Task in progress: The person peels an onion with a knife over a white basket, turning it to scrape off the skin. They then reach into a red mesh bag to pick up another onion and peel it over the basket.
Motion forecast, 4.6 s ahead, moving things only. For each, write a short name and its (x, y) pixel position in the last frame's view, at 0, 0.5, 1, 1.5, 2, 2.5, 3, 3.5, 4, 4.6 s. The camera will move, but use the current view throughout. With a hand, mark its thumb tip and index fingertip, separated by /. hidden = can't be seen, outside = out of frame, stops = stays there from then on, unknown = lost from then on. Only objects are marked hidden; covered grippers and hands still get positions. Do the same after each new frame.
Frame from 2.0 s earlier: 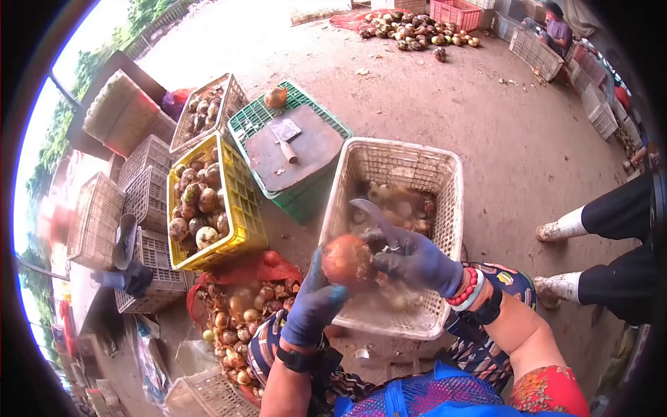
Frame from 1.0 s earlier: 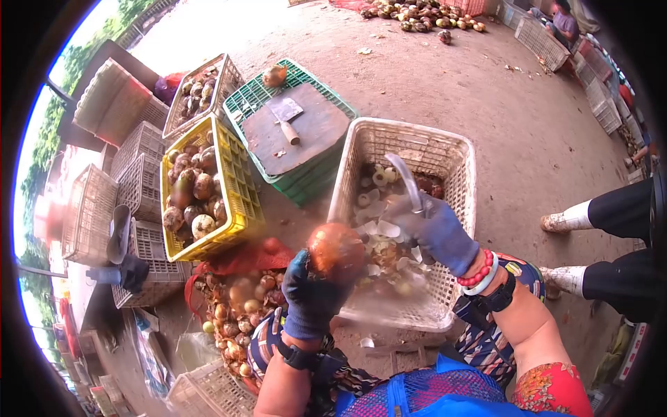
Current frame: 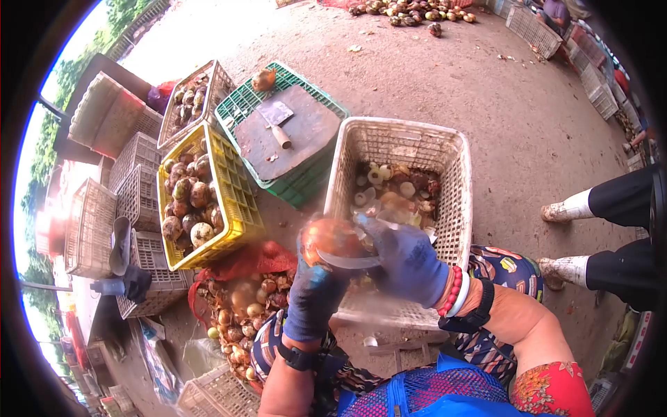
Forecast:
large onion: (330, 244) (336, 251) (338, 251) (348, 254) (354, 256) (348, 263) (379, 234) (351, 249) (336, 264) (344, 250)
curved peeling knife: (370, 262) (372, 269) (370, 266) (370, 265) (372, 252) (396, 228) (423, 198) (410, 201) (391, 251) (382, 271)
left hand: (339, 259)/(338, 226) (342, 284)/(328, 224) (359, 269)/(328, 223) (368, 258)/(347, 231) (368, 269)/(351, 240) (340, 273)/(336, 232) (379, 269)/(347, 220) (340, 258)/(349, 228) (298, 256)/(331, 236) (354, 261)/(342, 236)
right hand: (372, 262)/(360, 218) (367, 268)/(358, 224) (368, 263)/(361, 219) (372, 263)/(368, 219) (372, 242)/(372, 213) (381, 254)/(375, 235) (398, 214)/(385, 215) (421, 208)/(391, 204) (394, 261)/(383, 271) (378, 271)/(375, 307)

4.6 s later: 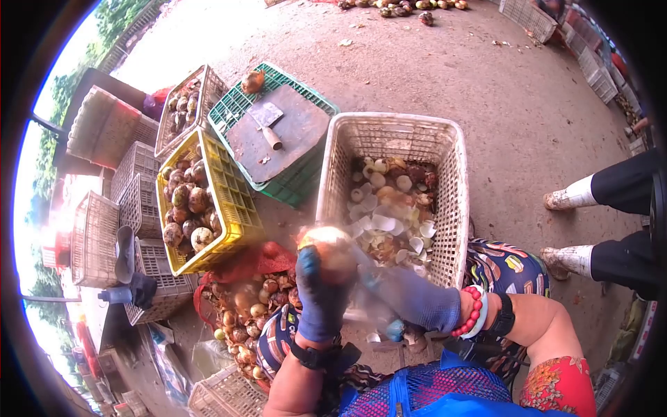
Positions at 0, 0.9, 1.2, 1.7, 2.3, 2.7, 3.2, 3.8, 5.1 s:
large onion: (327, 253) (317, 251) (323, 250) (338, 245) (333, 243) (321, 238) (331, 236) (359, 243) (358, 244)
curved peeling knife: (367, 273) (358, 258) (386, 218) (363, 279) (393, 263) (386, 229) (372, 229) (393, 217) (399, 196)
left hand: (336, 265)/(326, 238) (334, 263)/(307, 222) (308, 254)/(318, 217) (329, 239)/(330, 218) (322, 241)/(337, 222) (287, 232)/(318, 217) (295, 238)/(321, 213) (351, 246)/(362, 227) (369, 270)/(362, 243)
right hand: (362, 274)/(362, 309) (367, 285)/(355, 256) (358, 276)/(360, 204) (354, 303)/(352, 265) (376, 303)/(363, 265) (385, 251)/(373, 218) (353, 256)/(350, 206) (395, 244)/(374, 212) (411, 210)/(410, 190)

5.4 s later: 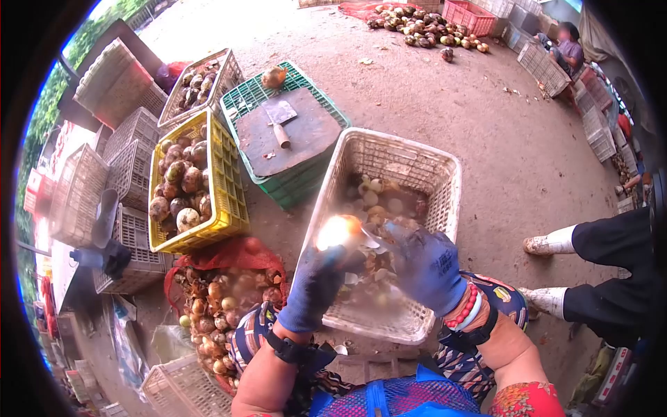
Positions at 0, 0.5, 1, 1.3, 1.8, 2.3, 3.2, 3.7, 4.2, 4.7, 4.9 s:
large onion: (340, 238) (334, 235) (339, 238) (347, 244) (329, 236) (344, 243) (337, 238) (343, 236) (366, 258) (368, 276) (357, 265)
curved peeling knife: (384, 245) (377, 258) (390, 238) (387, 254) (386, 260) (382, 257) (373, 266) (384, 249) (408, 230) (401, 242) (403, 233)
left hand: (344, 256)/(351, 229) (341, 246)/(344, 226) (349, 255)/(342, 220) (358, 263)/(338, 220) (338, 247)/(322, 218) (357, 258)/(337, 225) (340, 248)/(335, 229) (342, 249)/(349, 230) (373, 279)/(364, 236) (371, 295)/(369, 251) (352, 269)/(368, 246)
right hand: (400, 257)/(391, 228) (389, 267)/(384, 231) (385, 265)/(386, 218) (384, 274)/(388, 221) (394, 275)/(392, 229) (378, 274)/(383, 234) (375, 274)/(382, 233) (368, 276)/(365, 239) (392, 260)/(389, 233) (391, 270)/(380, 247) (388, 256)/(379, 233)

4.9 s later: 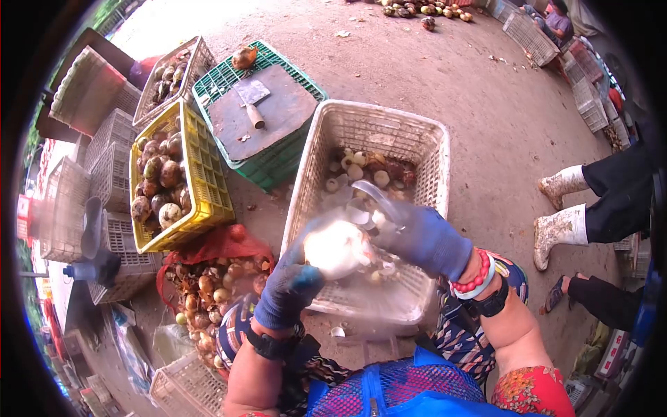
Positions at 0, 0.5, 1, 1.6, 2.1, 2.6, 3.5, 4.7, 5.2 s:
large onion: (336, 249) (345, 254) (345, 255) (348, 262) (333, 269) (346, 275) (317, 262) (334, 279) (334, 279)
curved peeling knife: (388, 207) (375, 233) (379, 233) (380, 233) (395, 206) (385, 208) (392, 185) (361, 244) (355, 265)
left hand: (329, 256)/(349, 226) (335, 274)/(345, 226) (336, 279)/(343, 226) (345, 280)/(351, 239) (339, 280)/(346, 248) (336, 298)/(346, 240) (296, 269)/(307, 245) (342, 310)/(341, 290) (340, 311)/(338, 289)
right hand: (372, 235)/(361, 209) (372, 270)/(359, 233) (376, 273)/(356, 232) (368, 276)/(360, 240) (380, 239)/(380, 207) (395, 229)/(391, 206) (391, 193)/(374, 184) (360, 255)/(343, 237) (349, 276)/(329, 264)

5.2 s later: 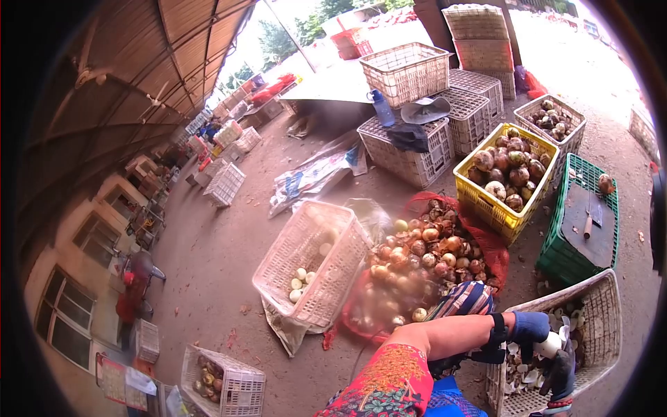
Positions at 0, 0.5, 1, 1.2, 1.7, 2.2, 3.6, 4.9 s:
large onion: (548, 344) (568, 334) (569, 335) (565, 336) (566, 337) (575, 345) (569, 316) (561, 284)
curved peeling knife: (566, 349) (575, 344) (579, 339) (575, 343) (579, 338) hidden (593, 330) (594, 331)
left hand: (525, 360)/(541, 350) (563, 343)/(567, 342) (563, 339)/(567, 342) (554, 342)/(563, 345) (559, 340)/(565, 339) (567, 330)/(572, 335) (574, 308)/(583, 293) (569, 255)/(585, 270)
right hand: (564, 349)/(557, 335) (580, 346)/(571, 344) (581, 344)/(571, 336) (577, 341)/(566, 333) (574, 341)/(567, 332) (570, 351)/(572, 341) (578, 340)/(584, 323) (583, 337)/(586, 332)

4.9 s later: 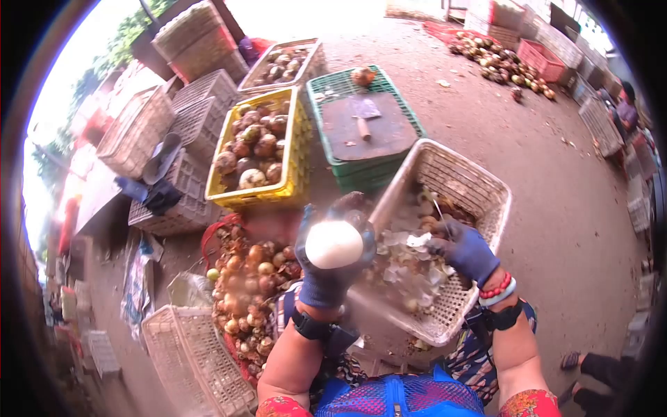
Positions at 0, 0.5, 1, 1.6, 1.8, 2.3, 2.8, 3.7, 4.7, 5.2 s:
large onion: (333, 245) (162, 347) hidden hidden hidden hidden hidden hidden hidden hidden
curved peeling knife: (443, 222) (434, 260) (429, 247) (402, 258) (403, 258) (403, 264) (410, 244) (439, 235) (429, 249) (424, 252)
small brown onion: hidden hidden hidden hidden hidden (293, 314) (362, 243) (414, 239) (398, 237) (397, 237)
left hand: (312, 213)/(358, 200) (161, 362)/(165, 351) (284, 359)/(279, 359) (310, 276)/(305, 268) (315, 278)/(310, 267) (297, 309)/(292, 308) (342, 243)/(348, 219) (420, 251)/(419, 231) (390, 216)/(403, 224) (405, 242)/(403, 214)
right hand: (432, 242)/(434, 229) (423, 263)/(421, 262) (420, 241)/(413, 243) (393, 254)/(397, 256) (394, 255)/(398, 256) (394, 262)/(395, 261) (410, 239)/(387, 229) (424, 247)/(432, 223) (424, 260)/(416, 233) (417, 265)/(413, 272)

